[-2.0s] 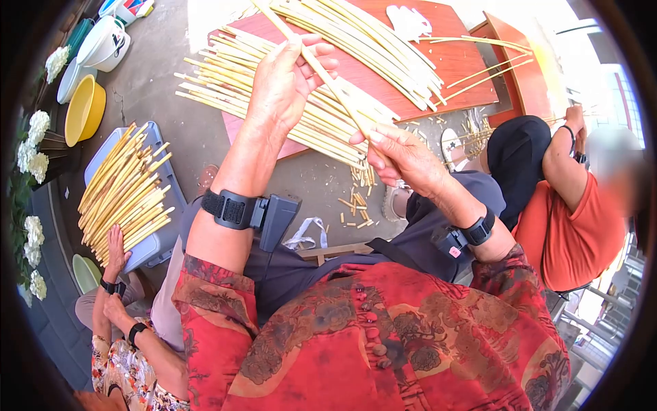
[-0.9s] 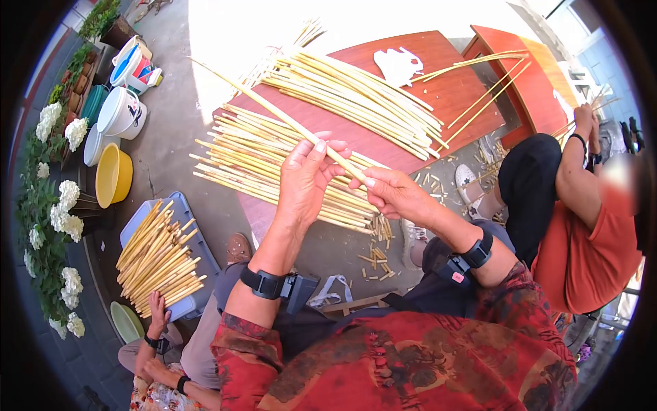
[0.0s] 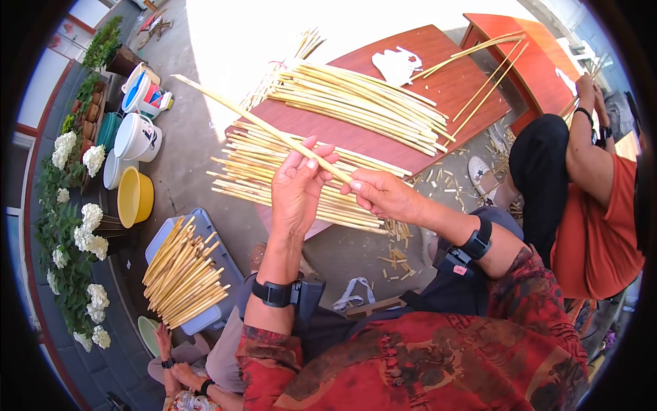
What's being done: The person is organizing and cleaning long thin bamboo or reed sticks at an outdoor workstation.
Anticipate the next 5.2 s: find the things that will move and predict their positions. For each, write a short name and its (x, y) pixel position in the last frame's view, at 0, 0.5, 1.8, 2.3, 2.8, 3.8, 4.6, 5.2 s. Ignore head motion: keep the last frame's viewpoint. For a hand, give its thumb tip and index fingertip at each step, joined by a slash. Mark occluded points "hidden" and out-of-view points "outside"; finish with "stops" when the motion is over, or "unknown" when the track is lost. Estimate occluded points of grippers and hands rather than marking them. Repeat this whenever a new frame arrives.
long pale reed stick with a thin tip: (279, 136) (268, 136) (285, 173) (278, 160) (291, 165) (277, 173) (282, 174) (293, 179)
left hand: (320, 161)/(318, 140) (309, 159)/(309, 142) (215, 164)/(221, 149) (284, 158)/(294, 151) (276, 158)/(285, 145) (241, 163)/(254, 147) (288, 167)/(307, 163) (191, 180)/(200, 167)
right hand: (354, 181)/(349, 197) (350, 182)/(344, 174) (376, 192)/(376, 182) (348, 187)/(344, 173) (349, 184)/(334, 190) (345, 206)/(334, 214) (344, 211)/(351, 213) (394, 198)/(390, 190)

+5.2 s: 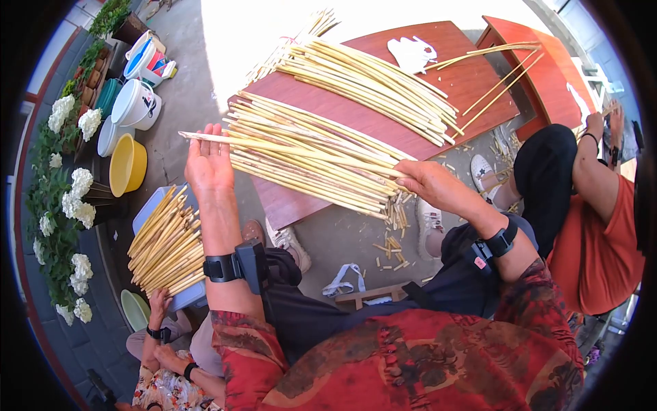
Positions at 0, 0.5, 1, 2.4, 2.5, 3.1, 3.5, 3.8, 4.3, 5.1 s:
thick yellow reed stick with a brown tip: hidden hidden hidden (349, 106) (348, 105) (275, 110) (274, 149) (293, 129) (297, 119) (270, 138)
left hand: (188, 141)/(199, 130) (195, 140)/(205, 127) (196, 142)/(205, 129) (277, 131)/(290, 125) (278, 131)/(291, 125) (308, 118)/(322, 115) (177, 130)/(191, 117) (217, 115)/(230, 101) (246, 98)/(248, 84) (248, 131)/(255, 113)
right hand: (401, 180)/(398, 172) (390, 175)/(386, 164) (384, 174)/(376, 163) (429, 139)/(429, 136) (426, 135)/(427, 131) (366, 177)/(369, 171) (428, 187)/(423, 179) (416, 157)/(408, 139) (414, 171)/(405, 168) (378, 187)/(368, 200)

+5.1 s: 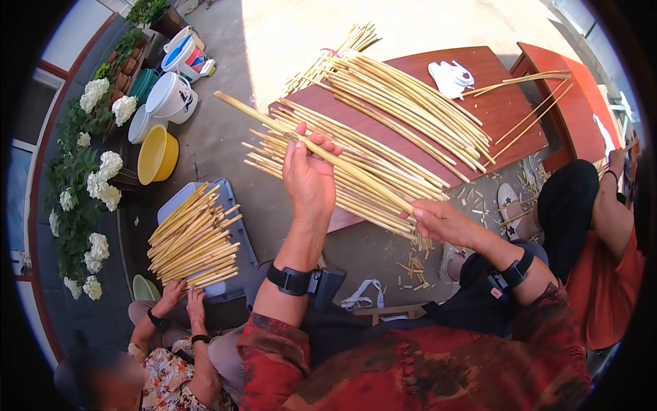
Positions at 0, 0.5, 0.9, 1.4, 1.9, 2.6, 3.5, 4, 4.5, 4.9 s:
thick yellow reed stick with a brown tip: (318, 151) (304, 157) (326, 135) (343, 149) (322, 142) (341, 113) (367, 110) (382, 108) (399, 126) (408, 123)
left hand: (297, 142)/(305, 125) (276, 144)/(291, 131) (358, 156)/(372, 154) (362, 156)/(371, 155) (347, 162)/(373, 164) unknown
right hand: (416, 209)/(404, 220) (402, 208)/(393, 215) (403, 192)/(392, 201) (408, 180)/(398, 172) (391, 200)/(382, 194) (395, 179)/(389, 180) unknown

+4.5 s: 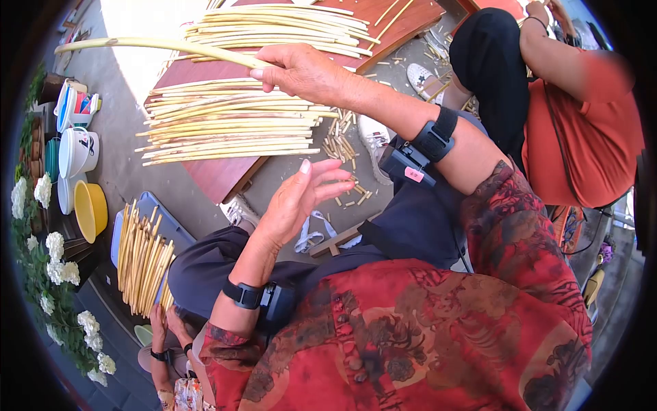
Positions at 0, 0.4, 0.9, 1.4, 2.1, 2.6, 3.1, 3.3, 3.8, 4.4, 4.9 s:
thick yellow reed stick with a brown tip: (190, 47) (189, 39) (165, 36) (134, 72) (126, 104) (138, 103) (130, 99) (144, 87) (119, 104) (158, 127) (136, 123)
left hand: (321, 173)/(338, 181) (345, 234)/(345, 247) (343, 213)/(342, 218) (190, 80)/(212, 61) (146, 91)/(152, 85) (147, 91)/(155, 90) (157, 92)/(170, 85) (179, 88)/(191, 78) (152, 97)/(163, 88) (90, 162)/(97, 146) (125, 119)/(135, 106)
right hand: (249, 71)/(258, 78) (250, 62)/(254, 66) (258, 60)/(262, 66) (227, 86)/(227, 108) (213, 112)/(235, 117) (218, 89)/(216, 118) (215, 114)/(218, 127) (213, 105)/(218, 129) (230, 115)/(235, 132) (313, 84)/(315, 77) (270, 79)/(267, 73)

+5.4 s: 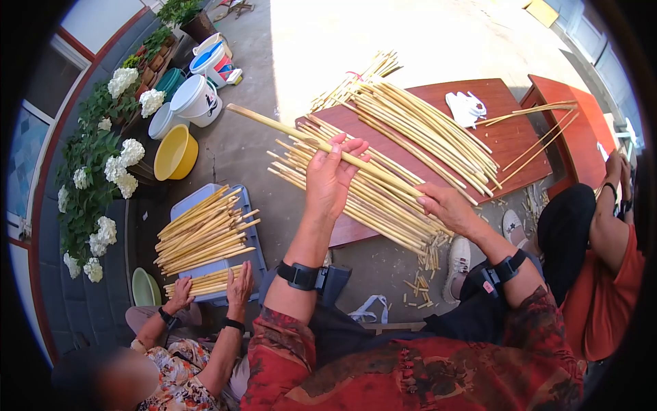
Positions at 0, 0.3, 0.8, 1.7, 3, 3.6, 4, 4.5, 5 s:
thick yellow reed stick with a brown tip: (331, 149) (340, 158) (330, 149) (324, 158) (323, 137) (313, 149) (317, 171) (337, 163) (354, 156)
left hand: (332, 143)/(342, 135) (299, 138)/(307, 129) (332, 148)/(336, 134) (303, 149)/(323, 136) (365, 151)/(376, 154) (330, 144)/(341, 147) (288, 134)/(304, 135) (330, 141)/(344, 143) (348, 150)/(353, 151)
right hand: (420, 201)/(415, 193) (435, 201)/(432, 190) (423, 202)/(418, 195) (427, 199)/(421, 184) (384, 206)/(384, 196) (386, 218)/(391, 215) (399, 229)/(396, 243) (403, 220)/(398, 236) (417, 200)/(418, 204)

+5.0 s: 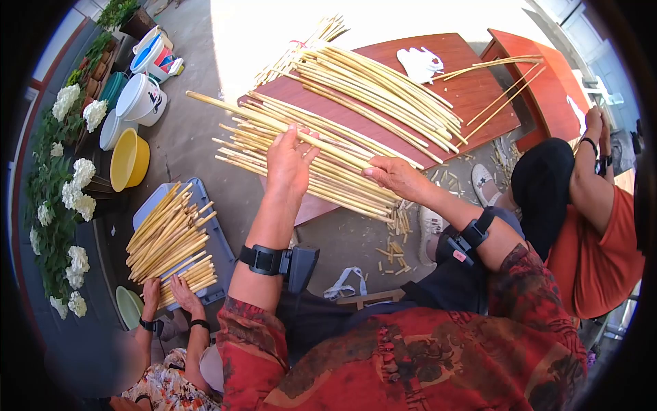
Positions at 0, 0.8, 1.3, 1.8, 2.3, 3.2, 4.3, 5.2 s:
thick yellow reed stick with a brown tip: (293, 132) (311, 131) hidden hidden hidden hidden hidden hidden
slender yellow reed stick: (380, 120) (380, 120) (380, 120) (371, 117) (356, 114) (359, 103) (356, 113) hidden
left hand: (285, 126)/(292, 126) (221, 133)/(229, 124) (237, 128)/(247, 119) (252, 125)/(263, 117) (266, 122)/(277, 115) (279, 125)/(294, 118) (289, 124)/(300, 119) (296, 122)/(308, 117)
right hand: (370, 170)/(373, 173) (386, 157)/(382, 149) (388, 155)/(385, 154) (401, 142)/(396, 141) (401, 135)/(397, 131) (413, 130)/(413, 127) (426, 121)/(422, 113) (406, 135)/(405, 132)

